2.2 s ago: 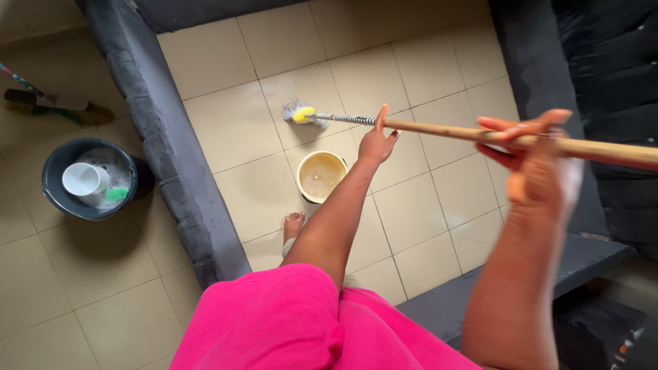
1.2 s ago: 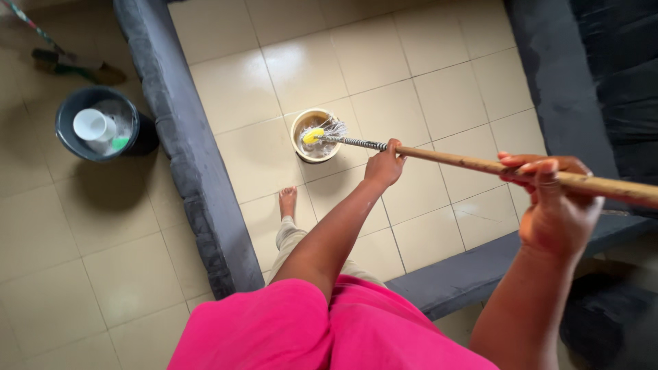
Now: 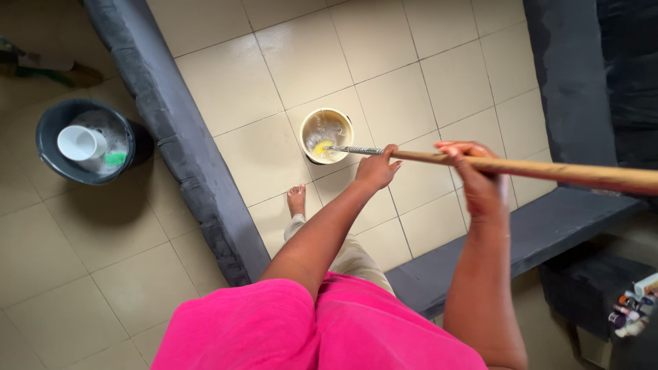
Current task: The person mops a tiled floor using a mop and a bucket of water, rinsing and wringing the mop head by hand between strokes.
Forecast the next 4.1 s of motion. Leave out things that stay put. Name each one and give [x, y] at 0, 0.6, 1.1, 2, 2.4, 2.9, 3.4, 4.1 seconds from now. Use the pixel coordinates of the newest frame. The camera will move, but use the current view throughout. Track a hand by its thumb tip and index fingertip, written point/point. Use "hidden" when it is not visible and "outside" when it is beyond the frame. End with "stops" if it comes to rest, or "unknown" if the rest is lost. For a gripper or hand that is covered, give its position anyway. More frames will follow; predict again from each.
string mop with wooden handle: [396, 154] [475, 200] [506, 224] [518, 190] [478, 144] [361, 44] [330, 15] [354, 4]
left hand: [401, 160]/[395, 149] [478, 189]/[468, 175] [446, 180]/[440, 175] [468, 174]/[458, 163] [437, 122]/[431, 114] [415, 81]/[400, 86] [381, 61]/[376, 62] [386, 55]/[386, 57]
right hand: [446, 148]/[449, 150] outside outside [579, 231]/[581, 219] [598, 203]/[602, 202] [429, 79]/[453, 95] outside/[461, 31] outside/[435, 28]

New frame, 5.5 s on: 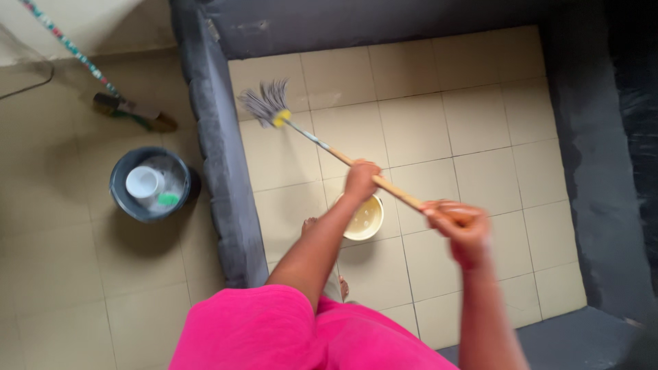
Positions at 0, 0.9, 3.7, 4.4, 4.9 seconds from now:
string mop with wooden handle: [347, 161] [364, 284] [480, 262] [448, 317] outside
small cream bucket: [363, 217] [363, 217] [323, 241] [318, 256] [318, 256]
left hand: [382, 177]/[379, 179] [387, 258]/[374, 265] [297, 254]/[303, 257] [360, 291]/[346, 274] outside
right hand: [429, 211]/[441, 230] [430, 338]/[439, 351] [485, 253]/[483, 261] [443, 306]/[445, 306] outside

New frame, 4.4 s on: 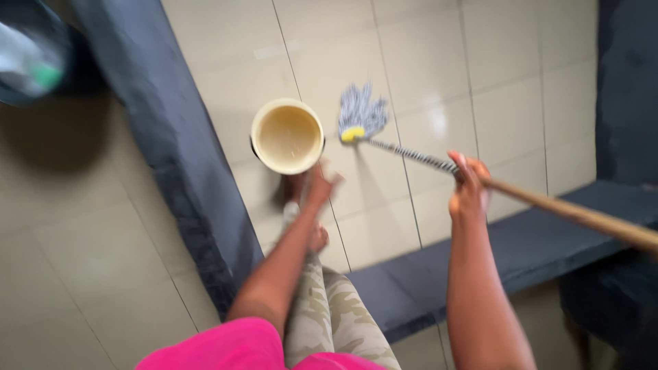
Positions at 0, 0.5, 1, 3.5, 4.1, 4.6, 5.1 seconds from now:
string mop with wooden handle: [468, 174] [487, 292] [369, 219] [425, 85] [419, 190] [300, 242] [403, 303]
small cream bucket: [287, 137] [287, 137] [287, 137] [321, 181] stops
left hand: [345, 173]/[325, 156] [477, 243]/[461, 239] [383, 193]/[371, 178] [331, 204]/[305, 205] [437, 173]/[425, 168] [341, 221]/[321, 196] [420, 238]/[403, 232]
right hand: [462, 160]/[464, 161] outside outside [453, 64]/[451, 71] outside outside outside

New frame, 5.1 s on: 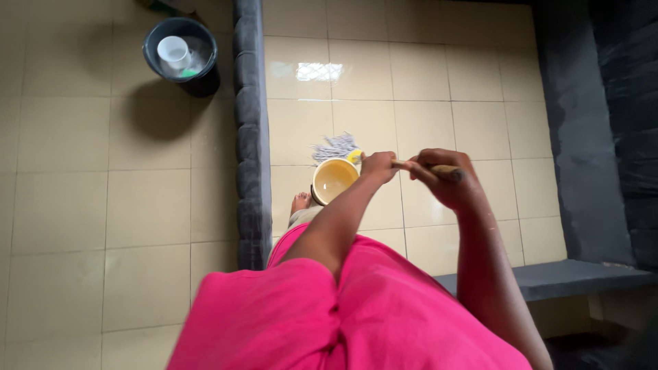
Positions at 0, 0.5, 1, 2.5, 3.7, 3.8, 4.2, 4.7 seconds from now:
string mop with wooden handle: [389, 163] [363, 161] [397, 169] [435, 119] [398, 127] [401, 135] [424, 213] [393, 227]
left hand: [403, 166]/[393, 167] [367, 165]/[365, 161] [394, 175]/[391, 173] [427, 164]/[423, 161] [328, 132]/[323, 129] [330, 134]/[327, 132] [383, 167]/[380, 173] [390, 239]/[386, 231]
right hand: [409, 164]/[415, 172] [403, 171]/[406, 184] [442, 176]/[441, 186] [478, 124]/[470, 132] [406, 125]/[400, 128] [421, 137]/[411, 139] [481, 227]/[451, 226] [401, 193]/[400, 192]

